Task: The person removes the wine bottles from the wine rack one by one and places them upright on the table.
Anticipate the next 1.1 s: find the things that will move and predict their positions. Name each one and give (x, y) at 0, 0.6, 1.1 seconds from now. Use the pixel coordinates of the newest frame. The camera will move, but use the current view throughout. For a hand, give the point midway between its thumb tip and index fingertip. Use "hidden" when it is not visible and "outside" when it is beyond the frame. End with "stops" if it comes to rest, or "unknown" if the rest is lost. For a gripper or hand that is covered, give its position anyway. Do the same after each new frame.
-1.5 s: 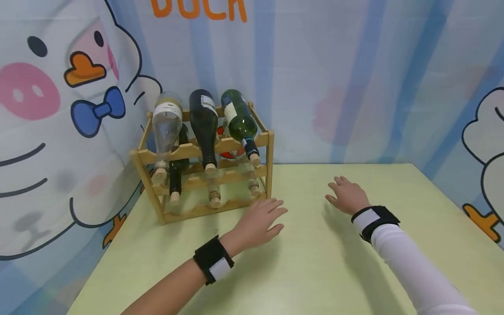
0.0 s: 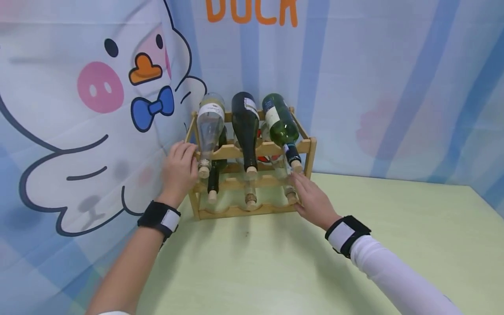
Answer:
right hand: (290, 187) (283, 184) (278, 186)

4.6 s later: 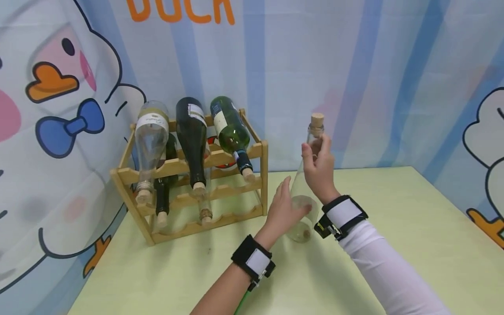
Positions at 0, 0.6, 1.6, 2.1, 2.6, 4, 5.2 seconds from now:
clear glass bottle with cork: (306, 186) (305, 186) (305, 186) (306, 187) (320, 174) stops
clear glass bottle with cork: (204, 203) (204, 203) (204, 203) (204, 203) (204, 203) (201, 208) (242, 250)
left hand: (298, 186) (133, 162) (133, 167) stops
right hand: (304, 142) (303, 142) (304, 142) (309, 149) (240, 207) (195, 219) (209, 249)

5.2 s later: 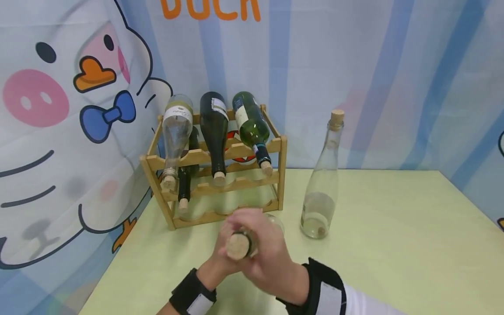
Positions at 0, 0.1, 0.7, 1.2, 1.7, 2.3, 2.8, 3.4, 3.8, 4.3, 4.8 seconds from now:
clear glass bottle with cork: (258, 234) (259, 228) (289, 207) (300, 187) (299, 180) (299, 181) (299, 181) (299, 182) (299, 181) (298, 182) (294, 187)
right hand: (227, 232) (240, 214) (277, 175) (295, 144) (295, 134) (295, 135) stops

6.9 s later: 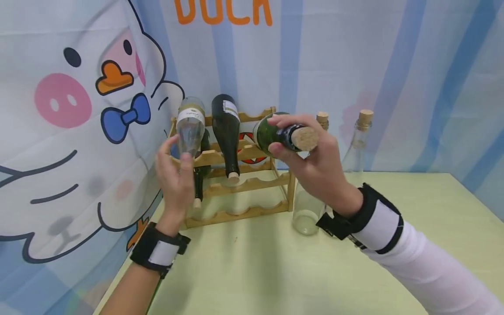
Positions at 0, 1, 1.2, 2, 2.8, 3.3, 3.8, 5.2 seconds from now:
green wine bottle with blue neck foil: (278, 134) (323, 212) (319, 210) (313, 190) (314, 192) (314, 192) (313, 192) (317, 185)
right hand: (274, 137) (313, 160) (311, 161) (309, 144) (309, 144) (309, 145) (309, 145) (221, 161)

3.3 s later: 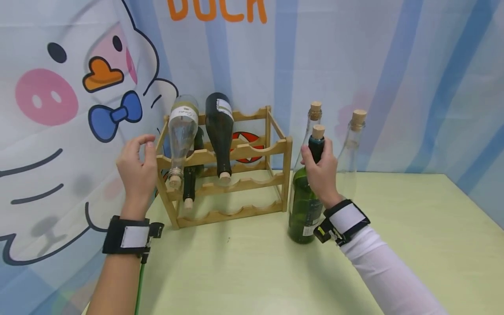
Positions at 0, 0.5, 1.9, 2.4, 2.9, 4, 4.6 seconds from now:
dark tapered wine bottle: (220, 129) (220, 129) (220, 130) (221, 143) (230, 178) (341, 207) (341, 200)
left hand: (161, 142) (172, 155) (172, 155) (173, 152) (226, 184) (335, 210) (335, 204)
right hand: (303, 145) (303, 145) (213, 160) (215, 176) (213, 223) (335, 161) (338, 148)

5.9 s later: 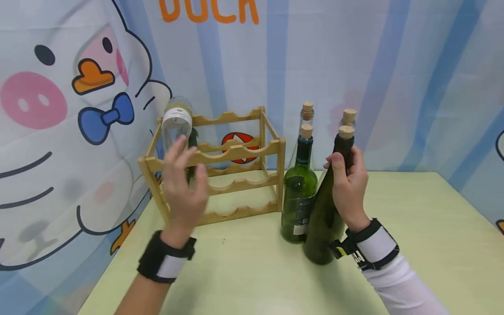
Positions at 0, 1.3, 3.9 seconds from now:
clear bottle with white and gold label: (176, 133) (176, 133) (239, 206)
left hand: (204, 156) (161, 157) (233, 187)

